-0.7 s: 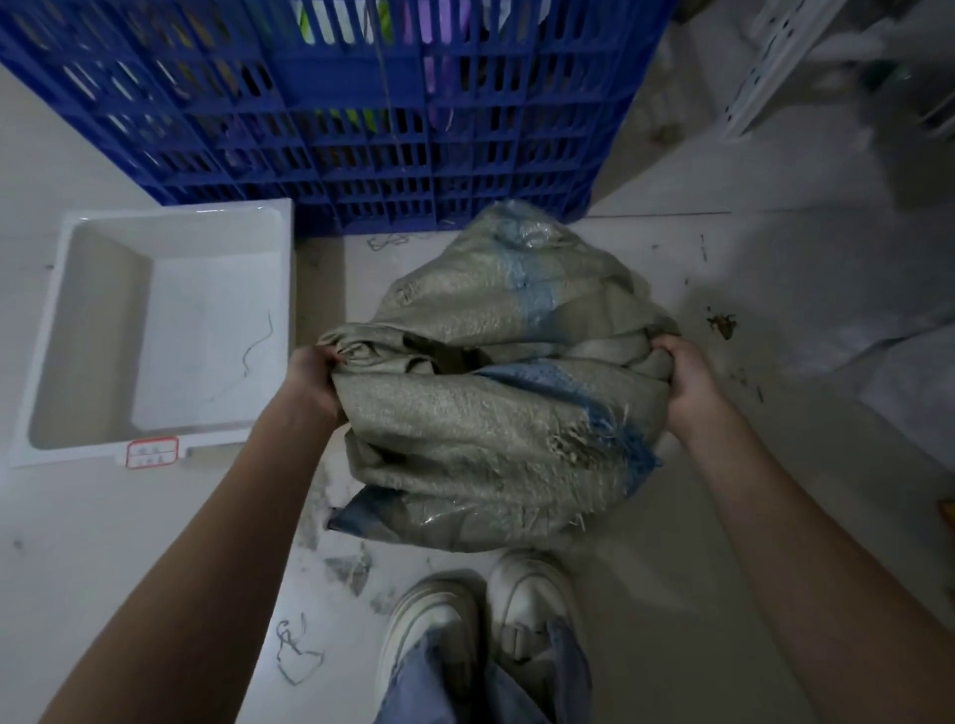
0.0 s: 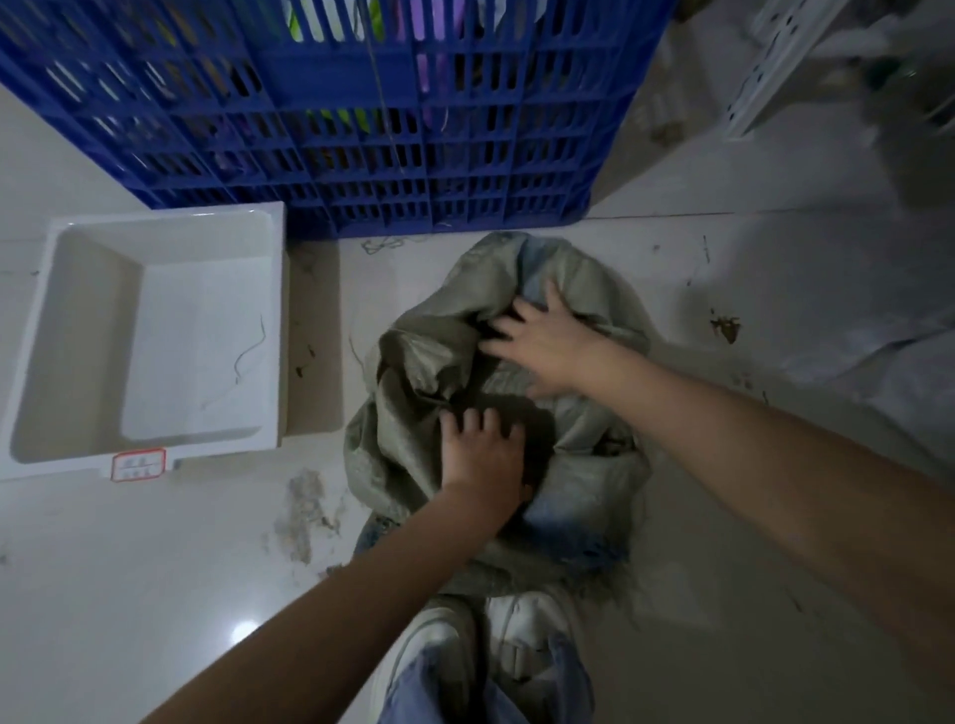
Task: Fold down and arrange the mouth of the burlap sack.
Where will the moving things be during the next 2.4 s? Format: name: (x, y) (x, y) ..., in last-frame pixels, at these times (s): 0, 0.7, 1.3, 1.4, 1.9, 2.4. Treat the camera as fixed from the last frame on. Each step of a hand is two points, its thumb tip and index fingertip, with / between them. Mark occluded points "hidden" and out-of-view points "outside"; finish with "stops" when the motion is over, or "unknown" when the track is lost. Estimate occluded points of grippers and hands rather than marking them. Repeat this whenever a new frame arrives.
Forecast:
green woven sack with blue stripe: (500, 406) (513, 377) (506, 381) (509, 387) (509, 368) (488, 383)
left hand: (520, 474)/(504, 417) (497, 396)/(505, 364) (405, 364)/(443, 289) (433, 360)/(449, 308) (435, 425)/(447, 338) (457, 434)/(446, 364)
right hand: (521, 387)/(477, 336) (489, 427)/(502, 399) (504, 525)/(516, 481) (491, 466)/(499, 440) (564, 399)/(544, 297) (503, 433)/(512, 407)

